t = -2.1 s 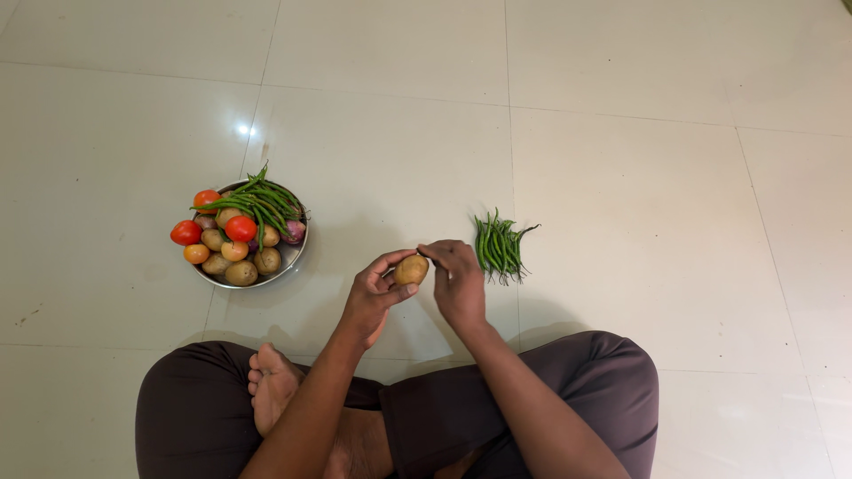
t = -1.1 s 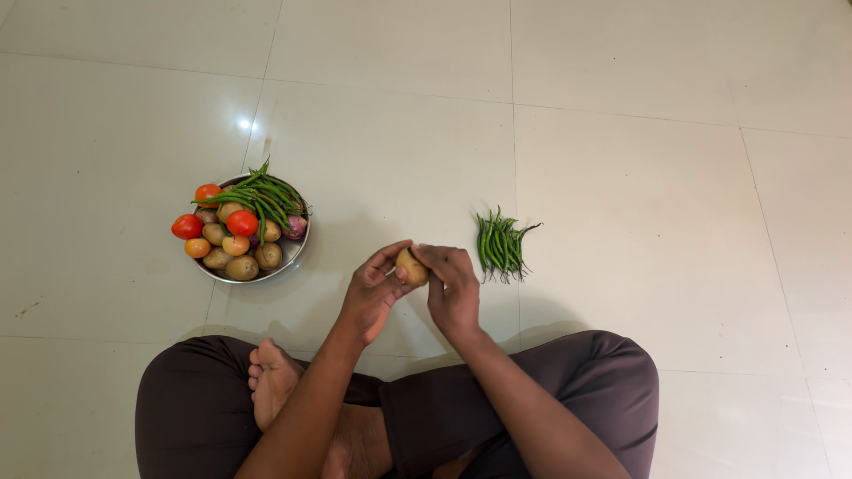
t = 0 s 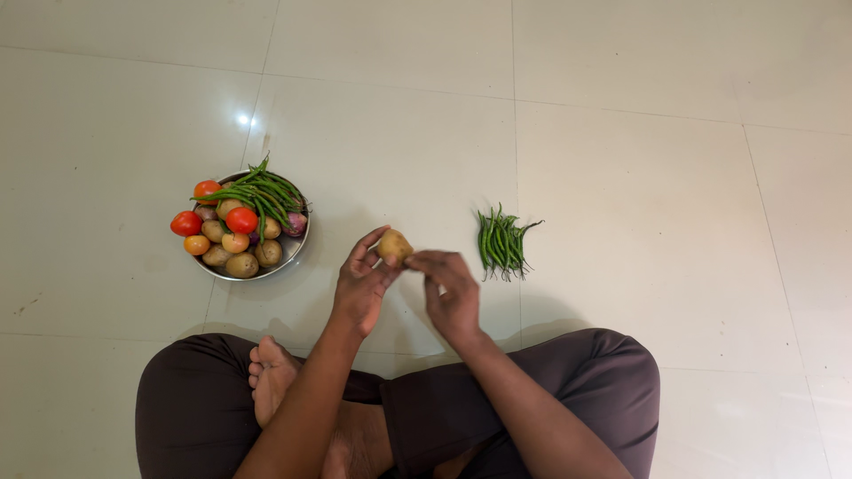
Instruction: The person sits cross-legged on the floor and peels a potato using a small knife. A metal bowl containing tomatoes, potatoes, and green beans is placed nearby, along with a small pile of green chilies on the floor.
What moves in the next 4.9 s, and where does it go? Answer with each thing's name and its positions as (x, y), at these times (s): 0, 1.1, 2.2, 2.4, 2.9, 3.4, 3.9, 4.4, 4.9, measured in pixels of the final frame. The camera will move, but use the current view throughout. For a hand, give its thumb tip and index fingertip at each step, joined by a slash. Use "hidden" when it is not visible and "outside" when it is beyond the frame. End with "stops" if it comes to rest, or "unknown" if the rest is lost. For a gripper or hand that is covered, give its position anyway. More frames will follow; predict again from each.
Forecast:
light brown potato: (393, 247) (407, 256) (413, 263) (407, 259) (412, 270) (400, 255) (403, 270) (410, 276) (391, 253)
left hand: (396, 258)/(387, 230) (414, 280)/(407, 237) (414, 277)/(409, 242) (413, 274)/(406, 241) (416, 294)/(410, 247) (409, 276)/(401, 241) (416, 285)/(413, 248) (417, 287)/(421, 261) (397, 263)/(386, 239)
right hand: (432, 273)/(412, 259) (426, 271)/(408, 255) (435, 258)/(419, 241) (430, 266)/(415, 249) (435, 258)/(416, 245) (425, 270)/(409, 251) (429, 269)/(411, 253) (431, 268)/(412, 254) (434, 264)/(421, 253)

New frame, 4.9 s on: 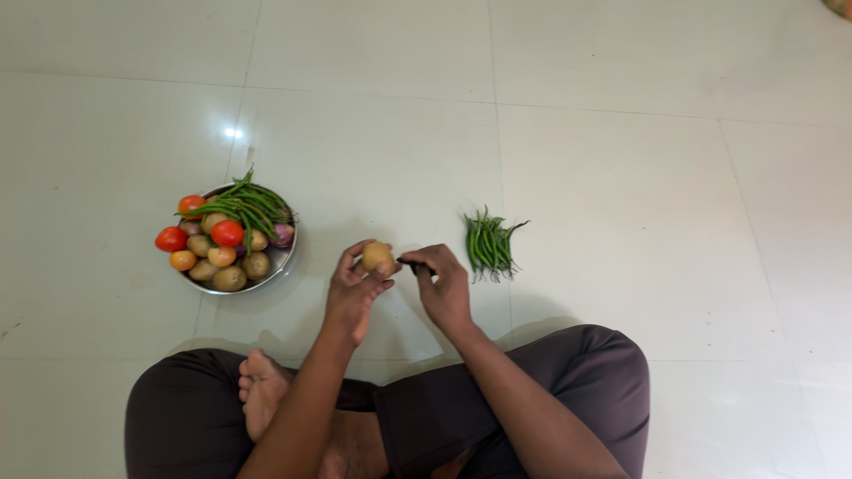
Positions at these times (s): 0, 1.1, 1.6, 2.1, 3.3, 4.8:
light brown potato: (378, 258) (384, 258) (391, 261) (401, 266) (389, 262) (388, 262)
left hand: (384, 267)/(372, 245) (387, 268)/(373, 244) (392, 270)/(387, 249) (403, 284)/(396, 247) (373, 259)/(391, 242) (378, 263)/(393, 241)
right hand: (421, 267)/(407, 256) (406, 278)/(393, 259) (413, 267)/(402, 252) (424, 258)/(406, 242) (417, 270)/(399, 251) (419, 271)/(404, 246)

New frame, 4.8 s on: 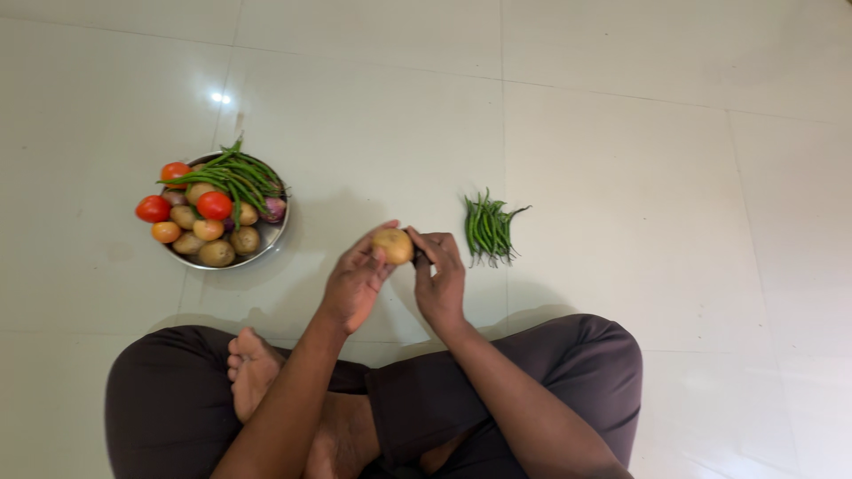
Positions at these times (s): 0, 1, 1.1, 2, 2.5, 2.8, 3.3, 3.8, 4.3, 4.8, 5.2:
left hand: (382, 246)/(397, 224) (392, 251)/(391, 228) (389, 250)/(389, 228) (398, 260)/(392, 226) (402, 265)/(396, 226) (401, 261)/(398, 226) (405, 274)/(401, 229) stops
right hand: (423, 256)/(409, 230) (422, 256)/(405, 236) (417, 265)/(393, 248) (421, 250)/(410, 229) (418, 256)/(398, 243) (425, 247)/(412, 227) (424, 248)/(407, 230) (409, 262)/(388, 251) (423, 256)/(401, 240) (427, 246)/(411, 225) (429, 252)/(411, 232)

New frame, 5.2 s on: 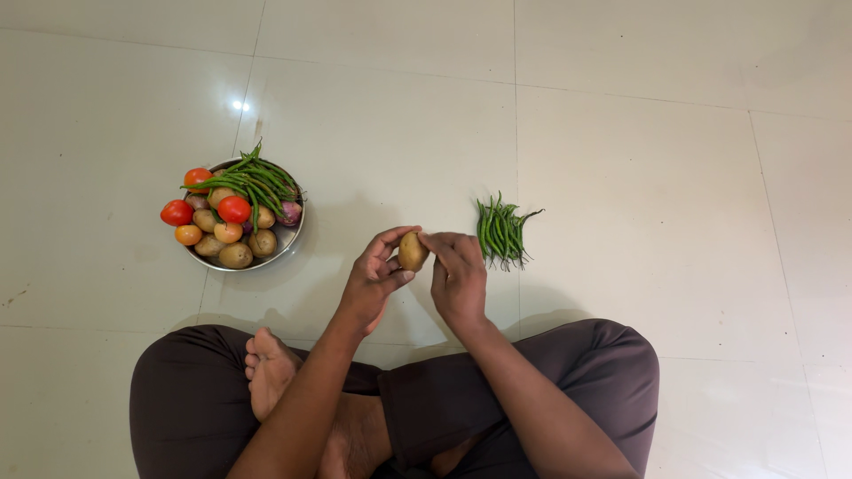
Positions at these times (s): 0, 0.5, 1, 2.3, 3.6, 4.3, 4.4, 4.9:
left hand: (413, 275)/(412, 230) (404, 259)/(399, 230) (411, 269)/(407, 229) (411, 274)/(397, 235) (412, 265)/(411, 235) (414, 270)/(410, 236) (415, 269)/(410, 234) (418, 277)/(414, 239)
right hand: (441, 255)/(423, 235) (430, 267)/(410, 247) (432, 264)/(415, 245) (421, 263)/(410, 246) (438, 248)/(423, 231) (434, 247)/(420, 232) (435, 248)/(422, 232) (441, 252)/(419, 235)

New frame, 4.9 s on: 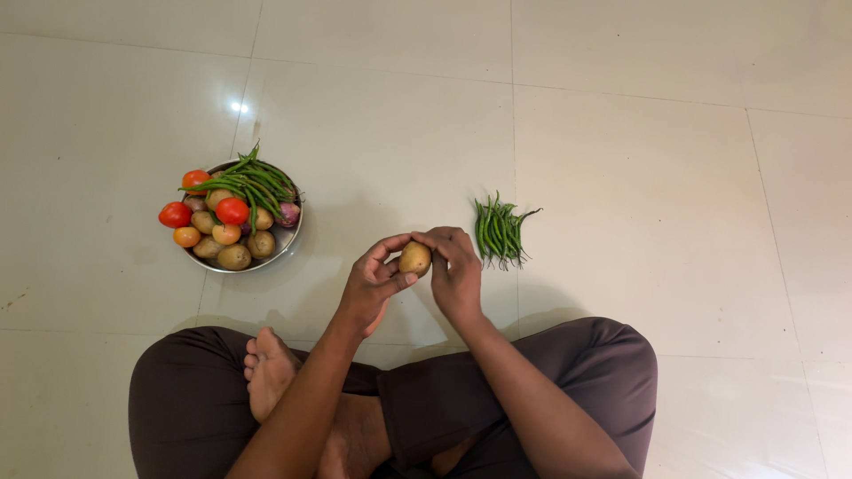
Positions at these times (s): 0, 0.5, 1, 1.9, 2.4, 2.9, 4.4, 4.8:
left hand: (415, 277)/(411, 239) (418, 276)/(402, 231) (415, 282)/(410, 232) (412, 274)/(405, 236) (411, 278)/(407, 241) (398, 257)/(402, 234) (412, 265)/(402, 231) (417, 271)/(403, 236)
right hand: (438, 252)/(416, 235) (437, 248)/(421, 233) (436, 246)/(419, 235) (430, 256)/(412, 241) (430, 256)/(413, 243) (424, 263)/(405, 248) (435, 262)/(423, 243) (436, 265)/(426, 246)

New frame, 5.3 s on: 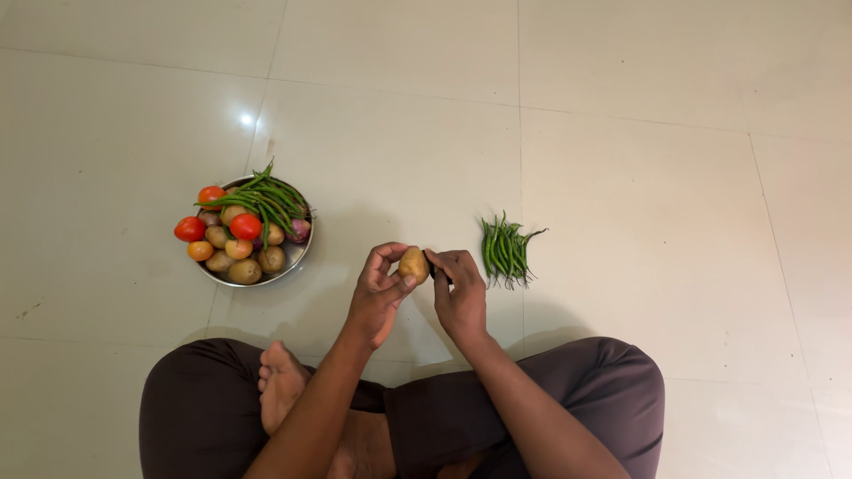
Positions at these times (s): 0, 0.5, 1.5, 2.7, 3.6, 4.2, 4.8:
light brown potato: (413, 265) (415, 273) (413, 266) (395, 255) (416, 268) (415, 272) (415, 263)
left hand: (413, 278)/(405, 247) (417, 279)/(412, 254) (418, 280)/(409, 250) (380, 256)/(396, 242) (413, 279)/(407, 256) stops
right hand: (438, 270)/(428, 251) (436, 267)/(421, 253) (437, 273)/(418, 261) (424, 283)/(410, 266) (436, 264)/(425, 250) (432, 276)/(415, 262) (436, 269)/(426, 249)

